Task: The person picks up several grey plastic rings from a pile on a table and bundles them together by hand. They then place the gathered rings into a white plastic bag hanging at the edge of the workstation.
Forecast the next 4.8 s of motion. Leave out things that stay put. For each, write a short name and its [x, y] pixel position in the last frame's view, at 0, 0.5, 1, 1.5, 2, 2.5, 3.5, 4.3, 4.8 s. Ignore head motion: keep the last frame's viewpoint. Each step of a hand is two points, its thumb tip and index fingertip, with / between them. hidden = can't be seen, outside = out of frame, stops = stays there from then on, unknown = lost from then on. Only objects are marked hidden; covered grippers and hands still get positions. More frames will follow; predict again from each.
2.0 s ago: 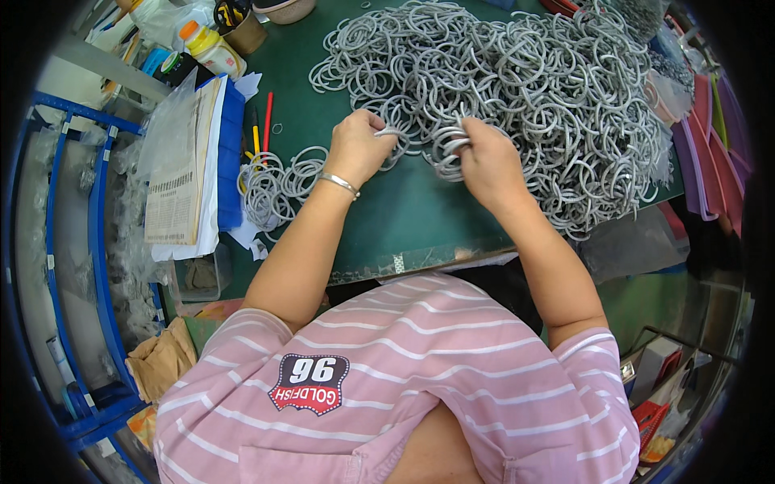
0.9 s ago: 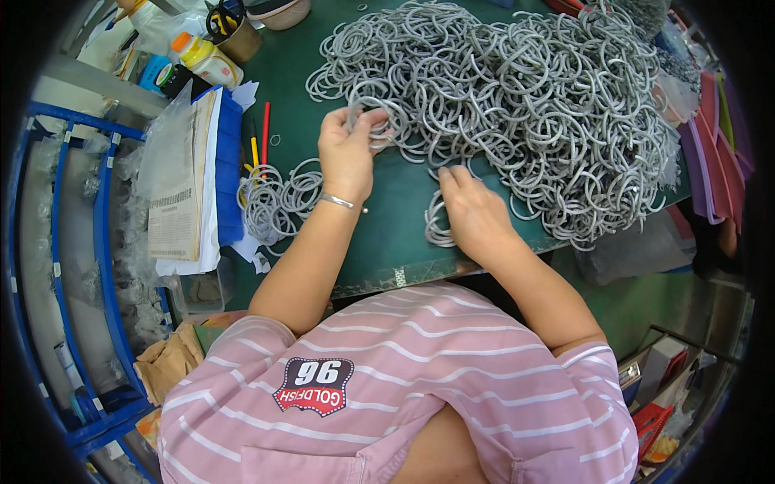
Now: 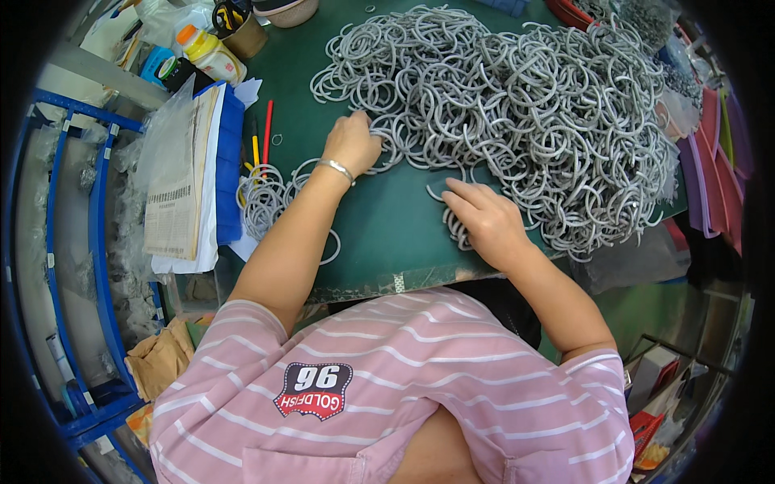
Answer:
bundle of grey plastic rings: [458, 225] [482, 250] [501, 295] hidden hidden hidden hidden hidden hidden
bundle of grey plastic rings: [380, 145] [378, 195] [384, 242] [394, 250] [396, 182] [357, 153] [460, 295] hidden hidden
left hand: [375, 136]/[366, 129] [370, 186]/[374, 179] [384, 246]/[385, 234] [387, 258]/[390, 247] [391, 195]/[383, 184] [356, 150]/[347, 139] [456, 298]/[463, 284] [349, 81]/[328, 55] [346, 90]/[343, 60]
right hand: [465, 212]/[452, 196] [486, 236]/[475, 223] [505, 284]/[494, 281] [474, 299]/[481, 294] [423, 191]/[428, 172] [426, 117]/[429, 126] [455, 319]/[454, 266] [435, 208]/[441, 189] [366, 49]/[367, 42]

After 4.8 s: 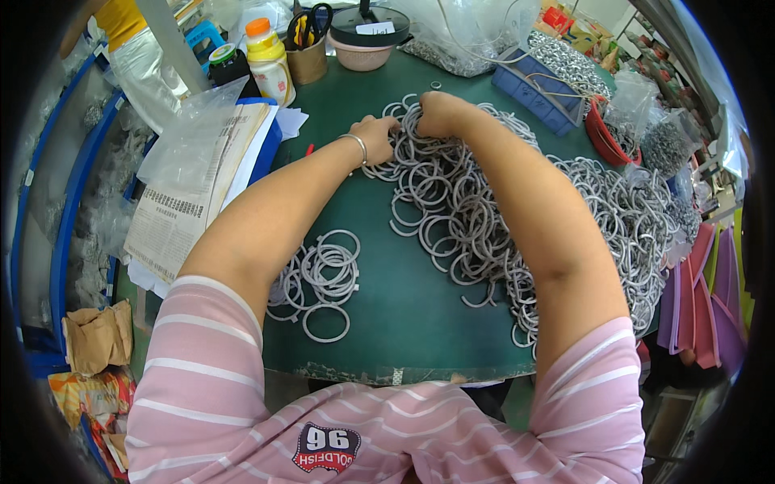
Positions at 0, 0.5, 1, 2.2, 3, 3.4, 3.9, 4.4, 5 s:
small bunch of open grey rings: hidden hidden [382, 179] [414, 313] [403, 334] [404, 327] [435, 343] [456, 367] hidden
open grey plastic ring: hidden hidden hidden hidden hidden [463, 326] [489, 348] hidden hidden
white plastic bag: [437, 389] [437, 389] [437, 389] [437, 389] [437, 389] [437, 389] [437, 389] [429, 375] [445, 381]
left hand: [386, 159]/[392, 125] [398, 147]/[398, 144] [405, 135]/[404, 124] [399, 319]/[416, 310] [407, 327]/[412, 320] [393, 332]/[402, 303] [426, 346]/[438, 331] [453, 407]/[467, 405] [417, 353]/[421, 331]
right hand: [423, 126]/[424, 117] [438, 114]/[433, 106] [453, 107]/[450, 102] [407, 188]/[408, 183] [434, 199]/[435, 203] [475, 339]/[481, 335] [495, 352]/[501, 349] [457, 382]/[455, 374] [460, 403]/[460, 393]

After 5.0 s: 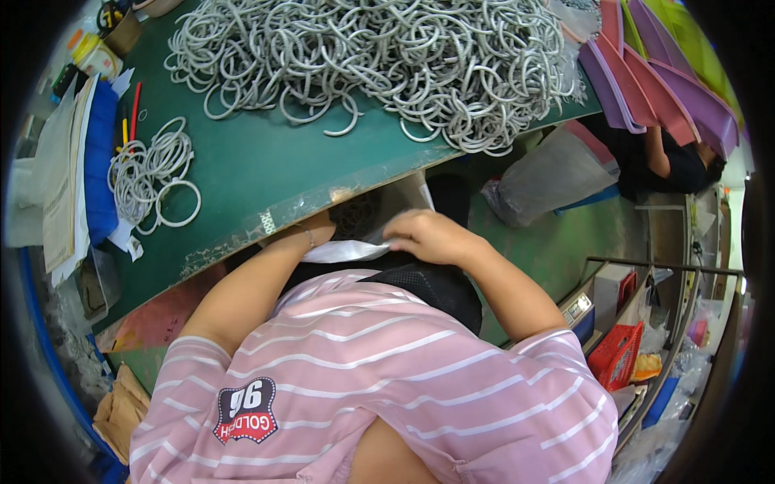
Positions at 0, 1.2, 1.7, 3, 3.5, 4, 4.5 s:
open grey plastic ring: hidden [476, 140] [539, 148] [424, 211] hidden hidden hidden
open grey plastic ring: [340, 119] [321, 118] [284, 109] hidden hidden hidden hidden
open grey plastic ring: hidden hidden hidden [289, 106] [298, 102] [286, 135] [322, 230]
white plastic bag: [363, 227] [353, 221] [353, 221] [361, 223] [334, 229] stops
left hand: [335, 221]/[330, 198] [315, 133]/[315, 125] [282, 114]/[289, 112] [360, 255]/[365, 242] [305, 134]/[301, 119] [279, 131]/[277, 139] [306, 138]/[299, 117]
right hand: [394, 246]/[388, 235] [478, 152]/[481, 142] [571, 140]/[554, 142] [428, 209]/[437, 205] [424, 158]/[425, 138] [431, 143]/[434, 142] [401, 115]/[419, 109]

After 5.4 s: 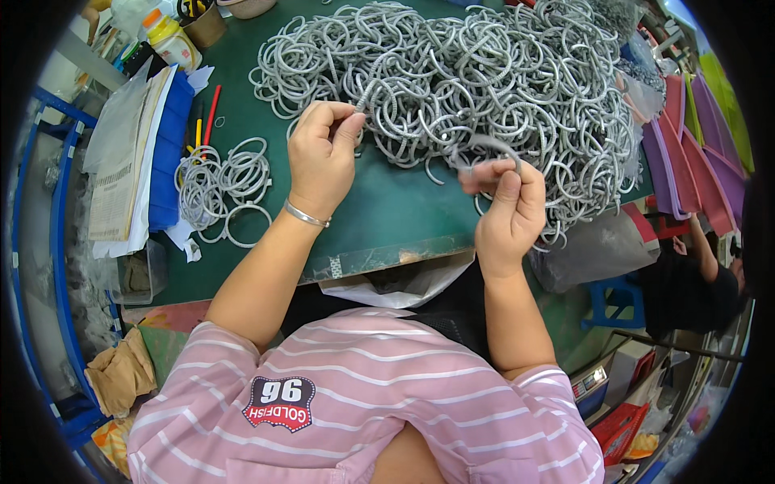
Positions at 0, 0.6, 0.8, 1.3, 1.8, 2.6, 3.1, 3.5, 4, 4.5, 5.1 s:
open grey plastic ring: hidden [438, 160] [430, 154] [432, 213] hidden hidden hidden hidden hidden hidden hidden
left hand: [358, 116]/[352, 116] [334, 87]/[340, 89] [333, 94]/[336, 97] [334, 118]/[331, 114] [417, 152]/[432, 128] [339, 161]/[337, 147] [384, 144]/[372, 133] [326, 109]/[336, 117] [313, 146]/[320, 151] [337, 141]/[333, 144] [316, 112]/[326, 120]
right hand: [507, 172]/[496, 160] [439, 160]/[449, 143] [444, 143]/[452, 129] [450, 203]/[442, 189] [457, 196]/[455, 183] [483, 176]/[480, 175] [428, 212]/[432, 207] [487, 95]/[481, 82] [381, 109]/[395, 110] [369, 118]/[370, 113] [375, 84]/[356, 85]

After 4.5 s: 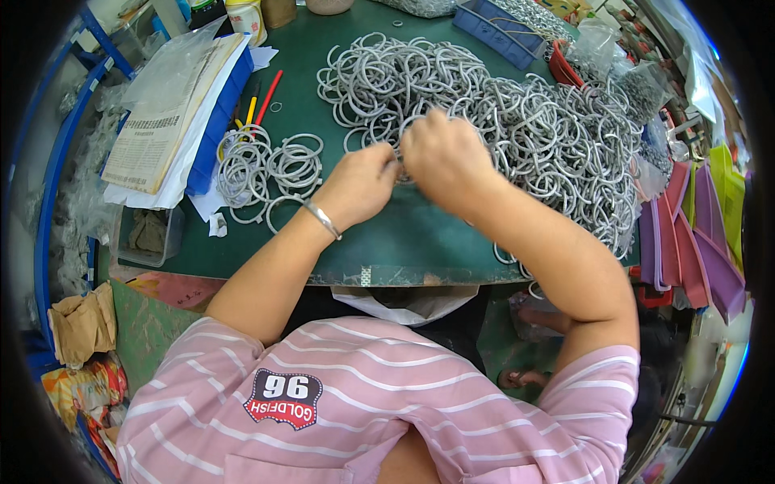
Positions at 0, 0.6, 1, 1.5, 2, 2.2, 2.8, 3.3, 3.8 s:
closed grey plastic ring: hidden hidden [366, 139] [385, 157] [383, 158] [370, 173] [384, 165] [397, 153] [373, 164]
open grey plastic ring: hidden hidden hidden hidden [419, 146] [473, 162] [451, 193] [434, 216] [428, 220]
open grey plastic ring: hidden hidden hidden hidden hidden hidden hidden [416, 165] [415, 255]
left hand: [394, 162]/[387, 164] [386, 131]/[390, 141] [372, 142]/[369, 141] [388, 158]/[385, 140] [366, 145]/[368, 144] [356, 153]/[361, 148] [368, 164]/[369, 151] [381, 136]/[384, 129] [371, 145]/[375, 138]
right hand: [428, 151]/[430, 146] [439, 121]/[422, 116] [427, 120]/[429, 111] [435, 110]/[431, 104] [427, 154]/[435, 155] [454, 158]/[458, 157] [413, 179]/[412, 172] [436, 169]/[437, 161] [431, 245]/[439, 238]

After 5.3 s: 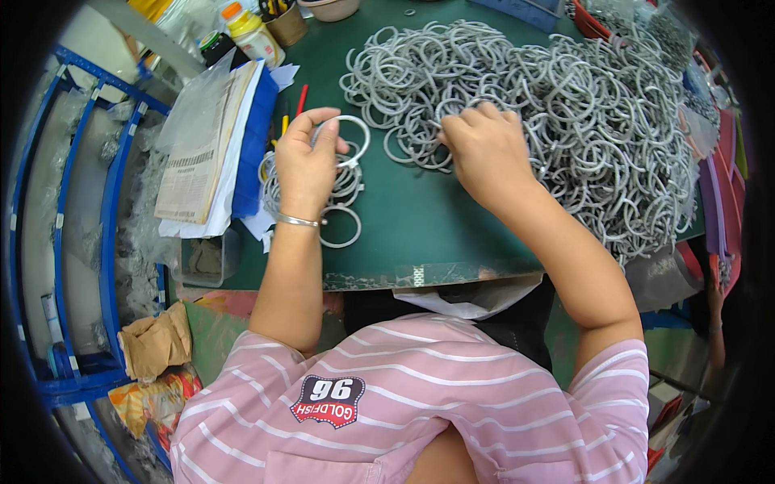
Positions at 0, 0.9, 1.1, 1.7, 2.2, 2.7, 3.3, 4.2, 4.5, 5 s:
left hand: [337, 122]/[340, 117] [425, 158]/[413, 157] [425, 168]/[410, 171] [410, 186]/[403, 187] [417, 186]/[410, 185] [420, 185]/[414, 184] [419, 186]/[412, 185] [420, 186]/[414, 187] [420, 187]/[414, 181] [394, 170]/[388, 166]

